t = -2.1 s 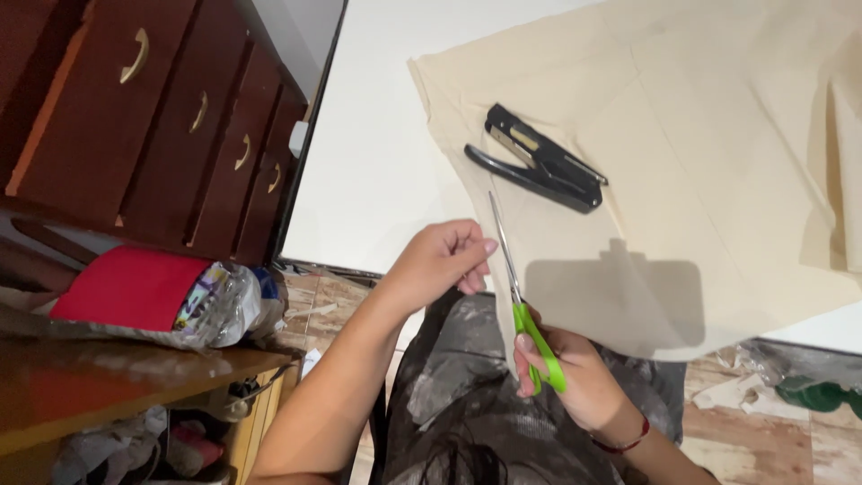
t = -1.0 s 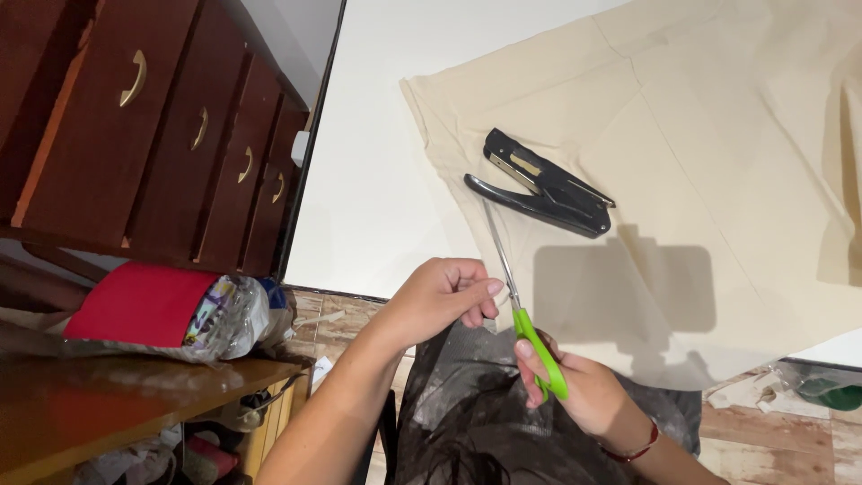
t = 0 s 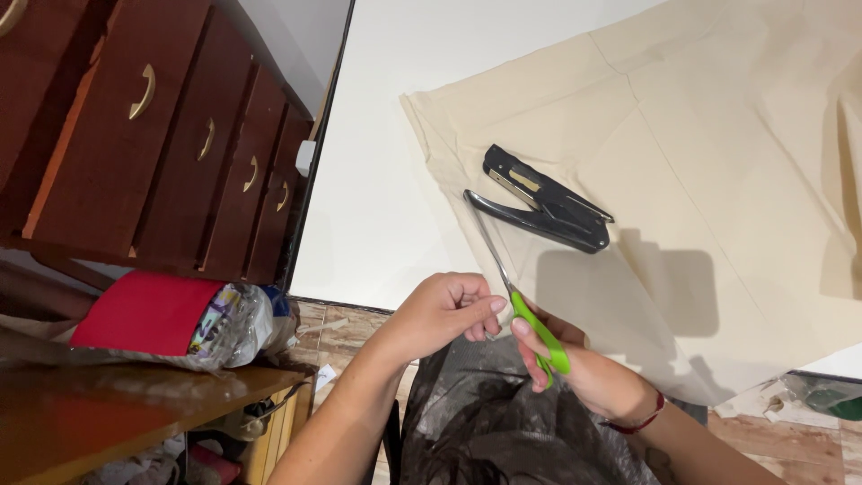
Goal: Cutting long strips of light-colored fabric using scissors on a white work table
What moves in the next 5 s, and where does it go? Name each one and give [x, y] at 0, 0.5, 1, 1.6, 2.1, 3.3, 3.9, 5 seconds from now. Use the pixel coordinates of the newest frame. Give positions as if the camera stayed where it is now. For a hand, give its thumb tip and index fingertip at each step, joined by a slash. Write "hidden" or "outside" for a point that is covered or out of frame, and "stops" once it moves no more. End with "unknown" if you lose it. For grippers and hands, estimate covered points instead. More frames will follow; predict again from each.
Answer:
green-handled scissors: [516, 295] [539, 379] [606, 201] [634, 274] [634, 232] [682, 458] [599, 423] [588, 418]
black plier stapler: [543, 205] [543, 205] [542, 211] [606, 275] [609, 237] [626, 254] stops
large cream fabric sheet: [660, 195] [665, 196] [682, 187] [734, 199] [733, 220] [680, 266] [677, 289] [666, 285]
narrow cream fabric strip: [498, 303] [471, 303] [452, 288] [514, 314] [544, 364] [552, 392] [555, 403] [550, 400]
left hand: [503, 302]/[496, 325] [467, 317]/[443, 339] [473, 229]/[458, 195] [517, 317]/[522, 273] [544, 364]/[548, 337] [556, 395]/[548, 404] [561, 406]/[538, 425] [561, 409]/[559, 418]
right hand: [513, 325]/[489, 309] [570, 431]/[536, 371] [555, 249]/[593, 166] [634, 318]/[627, 256] [620, 276]/[639, 212] outside/[668, 455] [614, 476]/[587, 431] [604, 470]/[579, 422]

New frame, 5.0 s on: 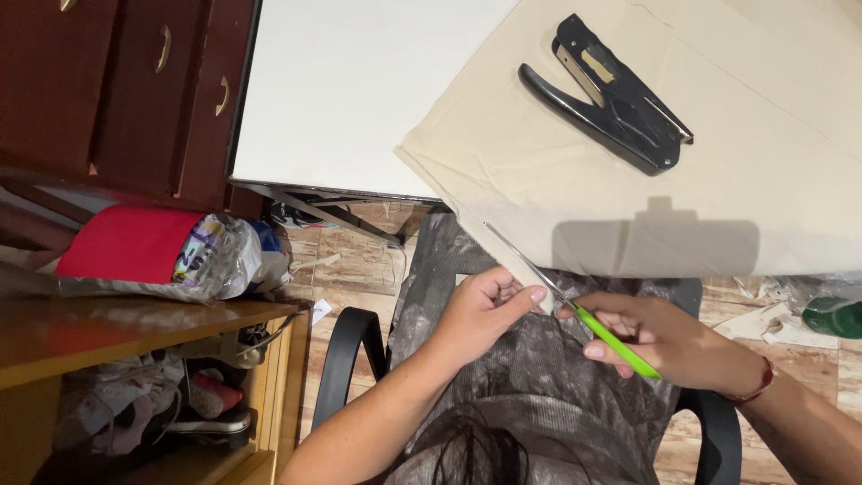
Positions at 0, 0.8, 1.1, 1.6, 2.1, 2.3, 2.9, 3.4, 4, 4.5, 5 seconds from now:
green-handled scissors: [571, 304] [554, 287] [551, 285] [532, 262] [524, 256] [528, 255] [525, 258] [525, 258] [524, 257] [523, 254] [518, 248]
large cream fabric sheet: [663, 143] [668, 136] [668, 136] [669, 129] [662, 124] [667, 122] [677, 108] [673, 108] stops
narrow cream fabric strip: [531, 284] [523, 274] [522, 272] [511, 261] [507, 258] [508, 257] [466, 233] [464, 230] [455, 230] stops
left hand: [541, 291]/[539, 303] [543, 299]/[547, 301] [543, 301]/[542, 306] [545, 304]/[539, 312] [542, 305]/[540, 311] [533, 310]/[532, 311] [460, 210]/[420, 145] [433, 181]/[441, 142] [427, 177]/[440, 165] [435, 180]/[429, 142] [451, 201]/[405, 133]
right hand: [585, 351]/[563, 312] [563, 331]/[545, 299] [561, 330]/[539, 301] [537, 308]/[523, 283] [534, 305]/[515, 274] [538, 303]/[518, 271] [537, 304]/[525, 270] [538, 305]/[522, 268] [533, 305]/[519, 268] [532, 300]/[516, 264] [528, 300]/[511, 264]

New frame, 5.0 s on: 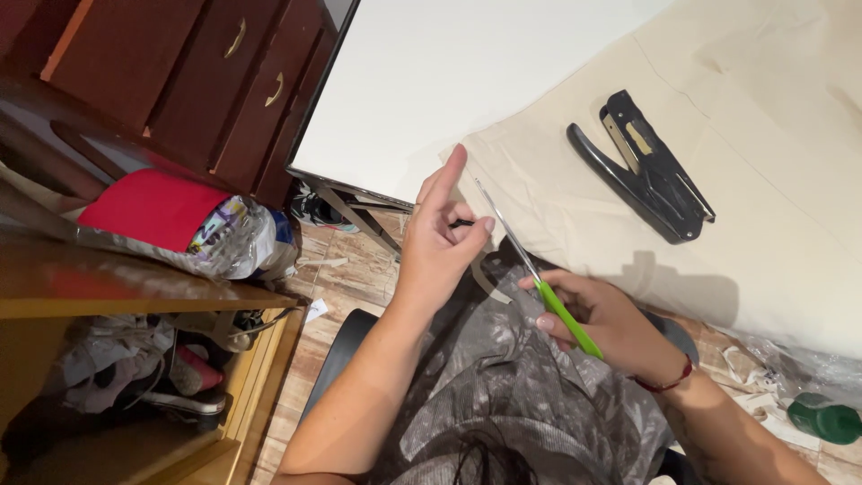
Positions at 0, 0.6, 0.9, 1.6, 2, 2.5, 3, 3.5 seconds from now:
green-handled scissors: [536, 276] [528, 268] [524, 267] [508, 248] [508, 244] [500, 220] [496, 214] [494, 204]
narrow cream fabric strip: [482, 248] [483, 245] [482, 245] [477, 242] [472, 238] [470, 231] [472, 221] [463, 220]
left hand: [487, 220]/[458, 152] [484, 222]/[448, 147] [478, 228]/[444, 164] [481, 220]/[435, 150] [476, 222]/[431, 149] [479, 222]/[436, 149] [479, 222]/[434, 149] [471, 231]/[426, 142]
right hand: [538, 325]/[527, 290] [531, 310]/[519, 279] [524, 309]/[513, 279] [509, 285]/[498, 259] [505, 284]/[494, 257] [495, 258]/[484, 230] [489, 256]/[481, 231] [490, 249]/[479, 229]

